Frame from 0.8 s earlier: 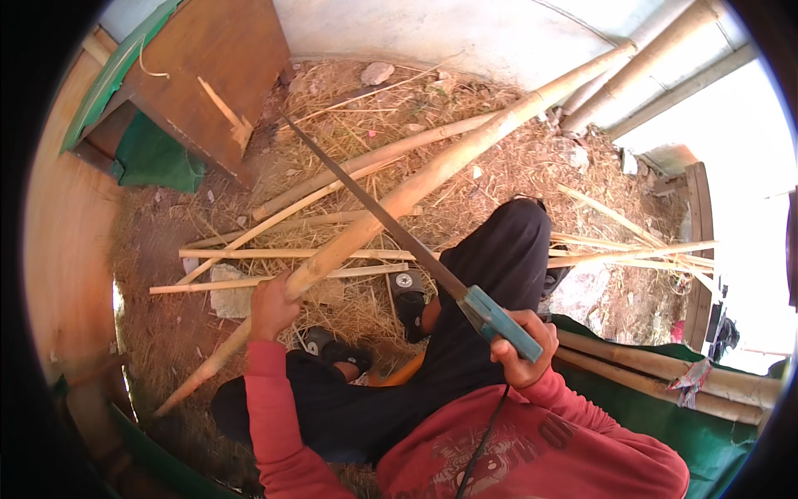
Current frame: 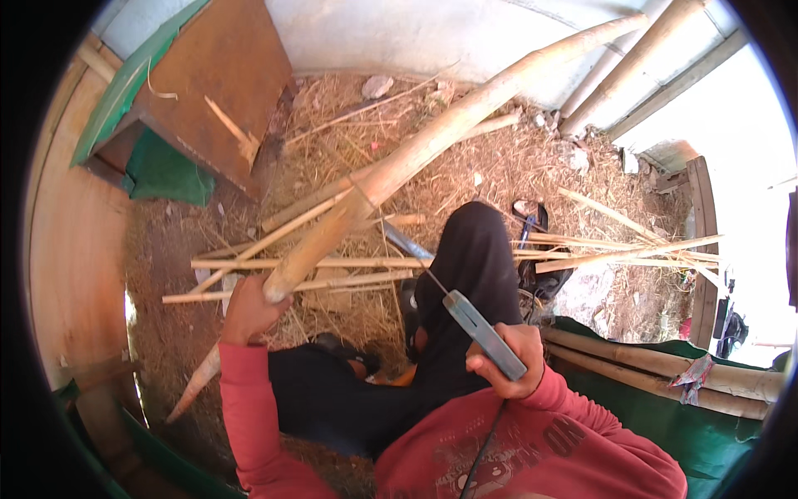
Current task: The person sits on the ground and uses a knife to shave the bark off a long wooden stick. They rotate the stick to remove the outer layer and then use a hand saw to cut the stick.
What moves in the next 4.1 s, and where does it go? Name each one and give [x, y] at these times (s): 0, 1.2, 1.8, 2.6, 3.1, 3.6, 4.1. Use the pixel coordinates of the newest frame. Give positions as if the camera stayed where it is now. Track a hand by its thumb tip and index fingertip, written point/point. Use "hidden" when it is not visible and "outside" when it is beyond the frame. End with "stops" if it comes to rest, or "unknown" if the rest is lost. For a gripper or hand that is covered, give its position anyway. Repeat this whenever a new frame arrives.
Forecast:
long thick bamboo pole: [389, 177] [406, 213] [413, 203] [405, 208] [404, 206] [406, 204] [414, 195]
hand saw with teal handle: [418, 259] [401, 283] [403, 276] [426, 269] [431, 257] [421, 255] [436, 263]
left hand: [288, 299]/[281, 278] [353, 293]/[317, 274] [352, 283]/[330, 262] [349, 280]/[320, 255] [356, 279]/[325, 261] [356, 278]/[323, 248] [348, 279]/[322, 250]
right hand: [462, 364]/[484, 357] [464, 382]/[483, 379] [472, 374]/[485, 371] [492, 348]/[502, 350] [511, 359]/[514, 355] [495, 351]/[504, 353] [502, 344]/[510, 347]

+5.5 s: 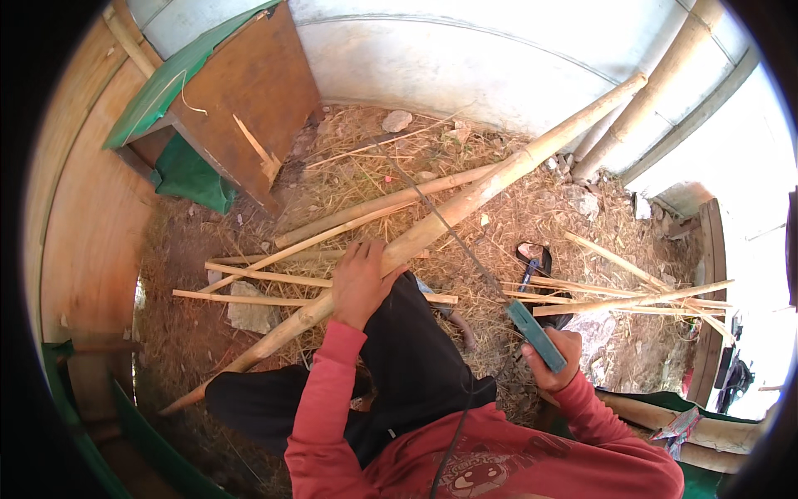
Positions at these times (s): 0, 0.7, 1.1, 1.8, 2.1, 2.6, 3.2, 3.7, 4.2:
long thick bamboo pole: [421, 233] [445, 234] [458, 226] [463, 220] [464, 220] [469, 222] [479, 227] stops
hand saw with teal handle: [474, 258] [504, 243] [528, 222] [545, 211] [547, 220] [549, 223] [547, 246] [538, 232] [549, 245]
left hand: [405, 269]/[383, 247] [407, 279]/[385, 259] [442, 261]/[423, 232] [425, 262]/[415, 239] [425, 263]/[416, 236] [457, 246]/[447, 219] [443, 266]/[435, 240] [444, 265]/[433, 237] [448, 261]/[440, 235]
right hand: [522, 351]/[531, 348] [550, 334]/[557, 332] [573, 320]/[577, 318] [585, 300]/[587, 303] [588, 313]/[592, 315] [589, 321]/[595, 327] [589, 329]/[597, 335] [574, 296]/[573, 302] [596, 333]/[600, 329]

